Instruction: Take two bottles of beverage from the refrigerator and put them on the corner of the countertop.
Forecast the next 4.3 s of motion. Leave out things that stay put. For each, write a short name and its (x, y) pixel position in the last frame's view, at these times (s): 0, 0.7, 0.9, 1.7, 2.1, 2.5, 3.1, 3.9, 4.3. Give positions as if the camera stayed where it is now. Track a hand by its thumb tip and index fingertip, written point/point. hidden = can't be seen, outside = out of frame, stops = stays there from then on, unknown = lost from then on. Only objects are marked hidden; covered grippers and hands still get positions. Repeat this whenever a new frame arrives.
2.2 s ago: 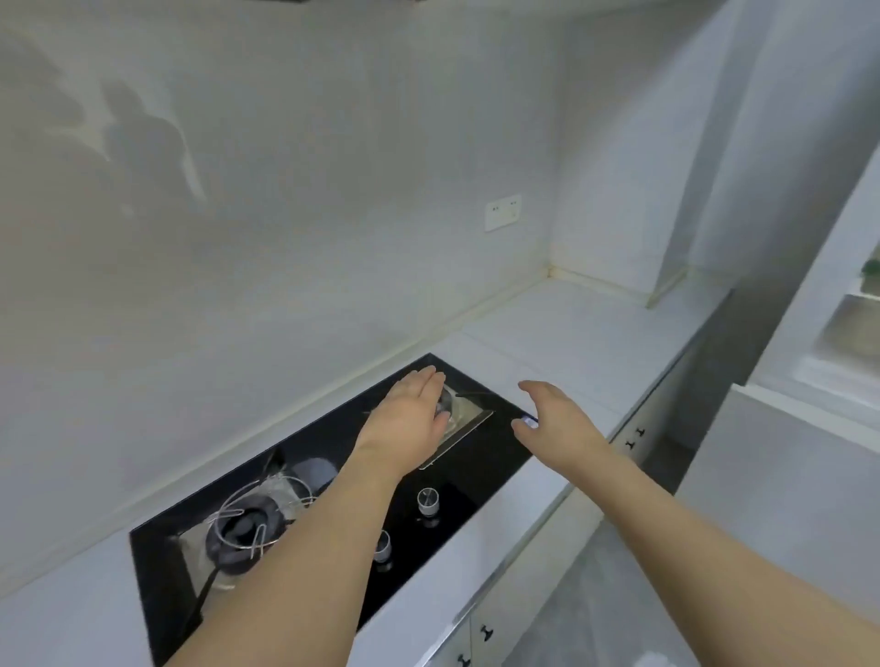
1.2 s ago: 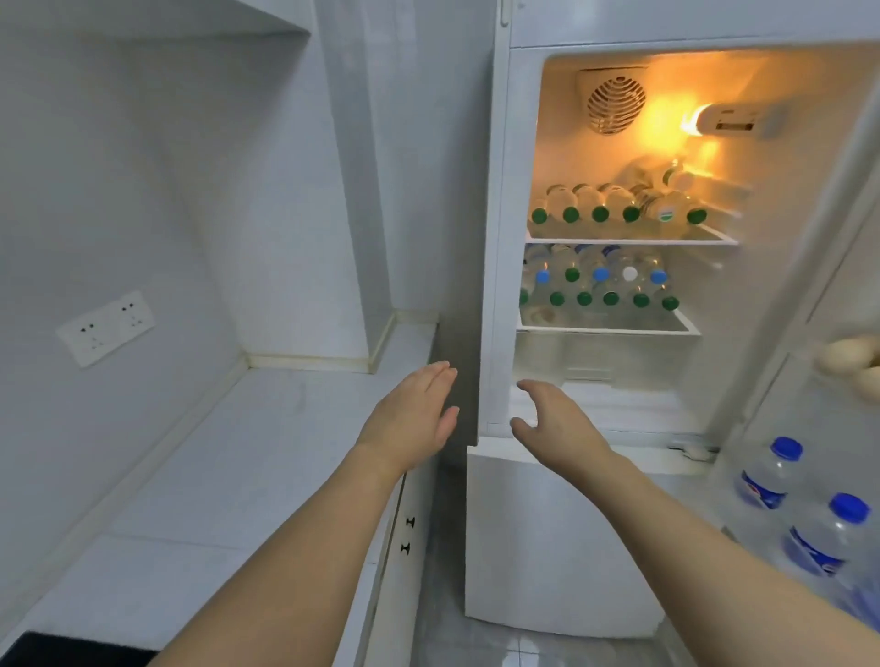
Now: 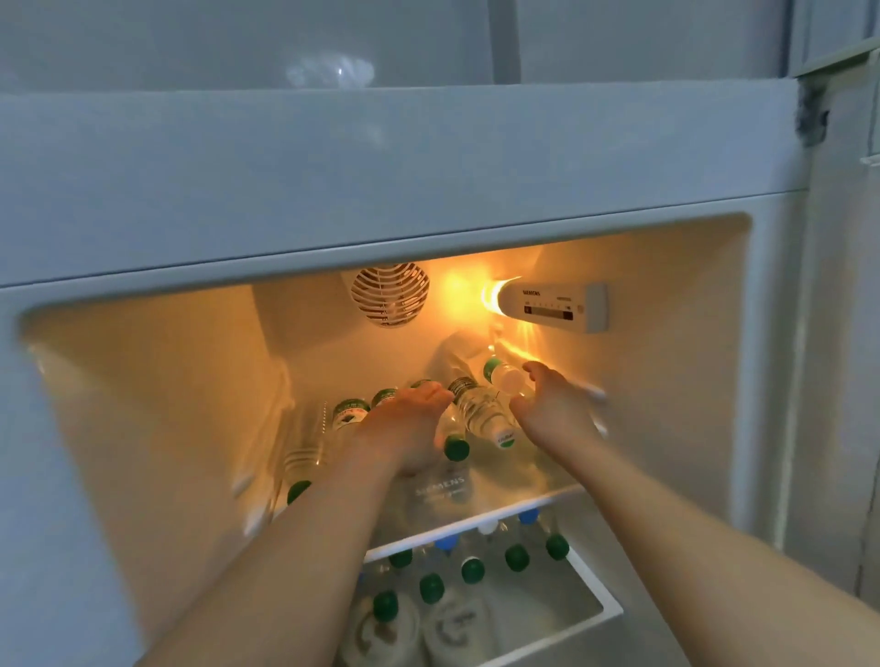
green-capped water bottle: (443, 419) (439, 414) (443, 412) (390, 474) outside hidden hidden hidden hidden
white-capped beverage bottle with floral label: (492, 369) (479, 359) (496, 363) (560, 403) (535, 562) hidden hidden hidden hidden
left hand: (443, 434)/(455, 386) (454, 450)/(471, 406) (463, 444)/(475, 407) (379, 330)/(376, 329) (274, 461)/(267, 457) unknown
right hand: (514, 393)/(522, 361) (492, 372)/(509, 350) (505, 372)/(528, 354) (530, 272)/(563, 273) (468, 377)/(498, 349) unknown

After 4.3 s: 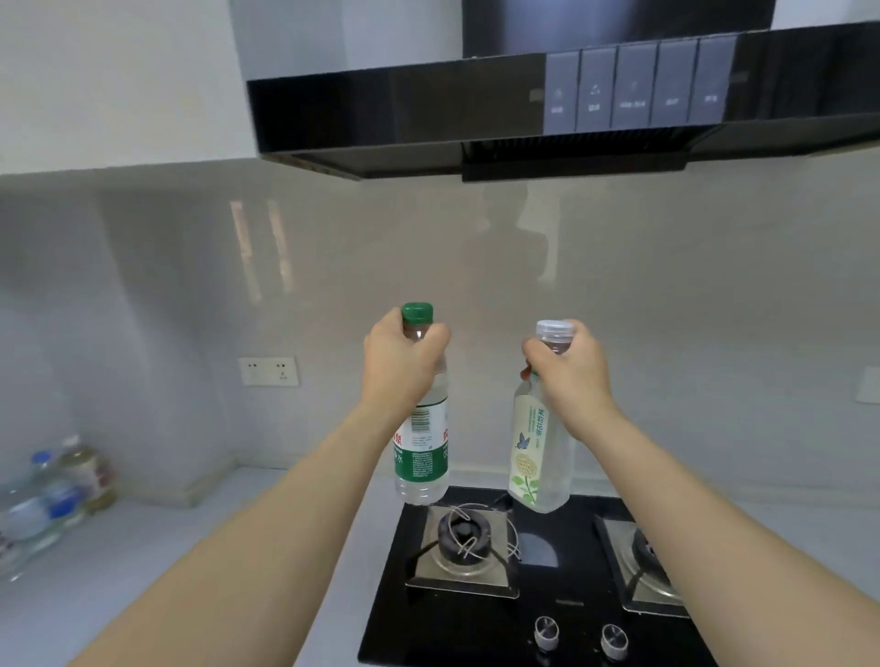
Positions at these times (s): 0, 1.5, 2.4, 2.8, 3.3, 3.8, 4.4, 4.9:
green-capped water bottle: (421, 410) (165, 377) outside outside outside outside outside outside
white-capped beverage bottle with floral label: (545, 424) (274, 379) (64, 467) outside outside outside outside outside
left hand: (435, 328)/(425, 342) (173, 336)/(171, 339) outside outside outside outside outside outside
right hand: (529, 344)/(539, 332) (255, 330)/(260, 324) (30, 458)/(40, 448) outside outside outside outside outside/(4, 548)

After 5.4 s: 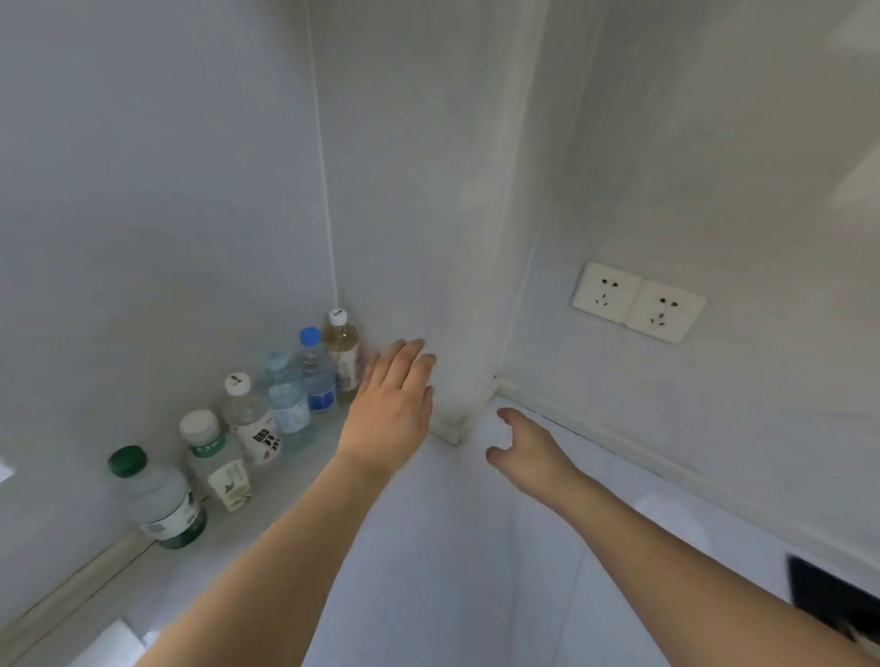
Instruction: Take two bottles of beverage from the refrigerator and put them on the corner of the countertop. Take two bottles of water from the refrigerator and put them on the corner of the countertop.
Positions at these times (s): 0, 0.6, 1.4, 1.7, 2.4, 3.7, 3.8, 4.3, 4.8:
left hand: (426, 390)/(427, 368) outside unknown
right hand: (489, 446)/(500, 404) outside unknown

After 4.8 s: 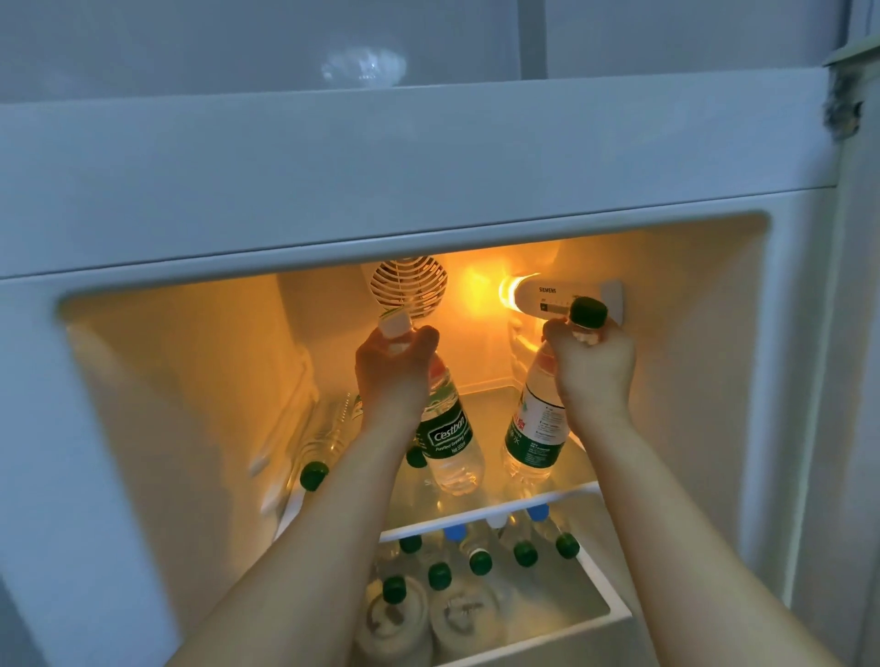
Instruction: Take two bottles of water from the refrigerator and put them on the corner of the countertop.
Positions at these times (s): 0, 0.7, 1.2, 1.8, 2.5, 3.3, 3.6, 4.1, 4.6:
white-capped C'estbon water bottle: (436, 413) outside hidden hidden hidden hidden hidden hidden hidden
green-capped water bottle: (547, 402) (472, 653) hidden hidden hidden hidden hidden hidden hidden
left hand: (431, 333)/(429, 336) (246, 553)/(256, 561) unknown
right hand: (547, 326)/(548, 320) (438, 486)/(461, 494) unknown

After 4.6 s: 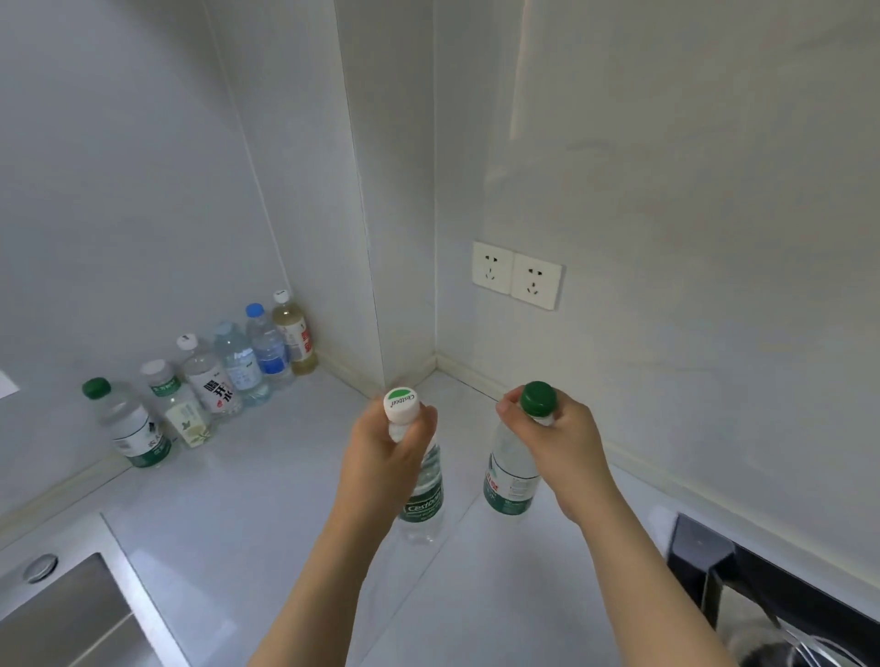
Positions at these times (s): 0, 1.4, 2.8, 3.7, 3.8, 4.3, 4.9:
white-capped C'estbon water bottle: (417, 470) (255, 335) (268, 338) hidden hidden hidden hidden
green-capped water bottle: (518, 454) (277, 314) (294, 324) hidden hidden hidden hidden
left hand: (427, 406)/(421, 424) (280, 330)/(273, 332) (392, 354)/(388, 329) outside outside unknown
right hand: (499, 402)/(505, 404) (289, 319)/(293, 316) (450, 370)/(465, 337) outside unknown

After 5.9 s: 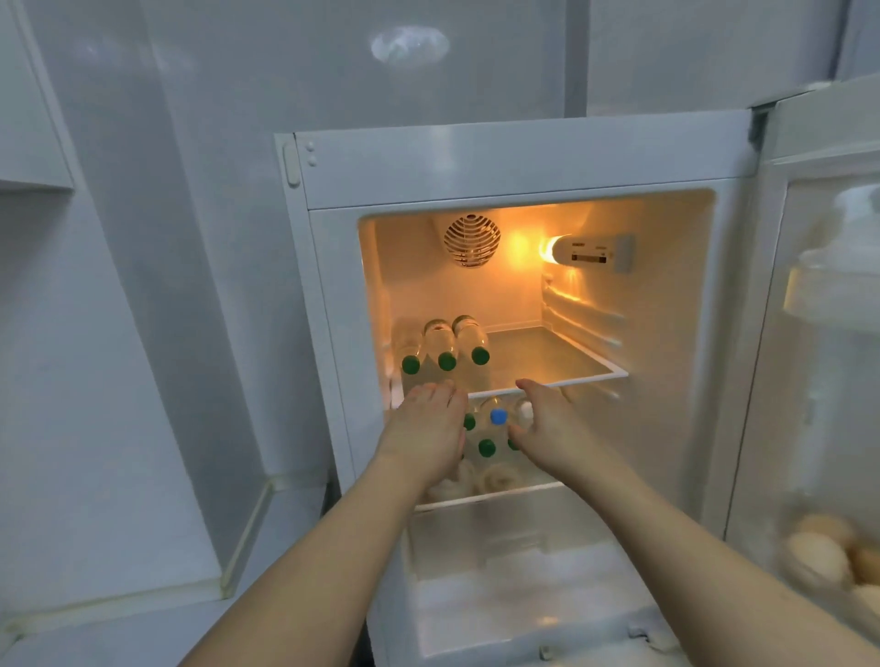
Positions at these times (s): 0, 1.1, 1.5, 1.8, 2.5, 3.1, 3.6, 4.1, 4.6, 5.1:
green-capped water bottle: (441, 345) (447, 335) (462, 313) (464, 322) (457, 335) (220, 569) outside hidden hidden hidden
green-capped water bottle: (473, 340) (489, 319) (535, 313) (533, 318) (540, 325) (379, 482) outside outside hidden hidden
left hand: (461, 421)/(463, 393) (460, 343)/(445, 332) (469, 257)/(447, 258) (477, 267)/(470, 273) (470, 264)/(468, 278) (234, 431)/(231, 450) outside unknown
right hand: (514, 418)/(518, 376) (496, 320)/(504, 304) (517, 249)/(527, 248) (517, 265)/(522, 269) (522, 255)/(523, 265) (340, 375)/(340, 395) outside outside unknown

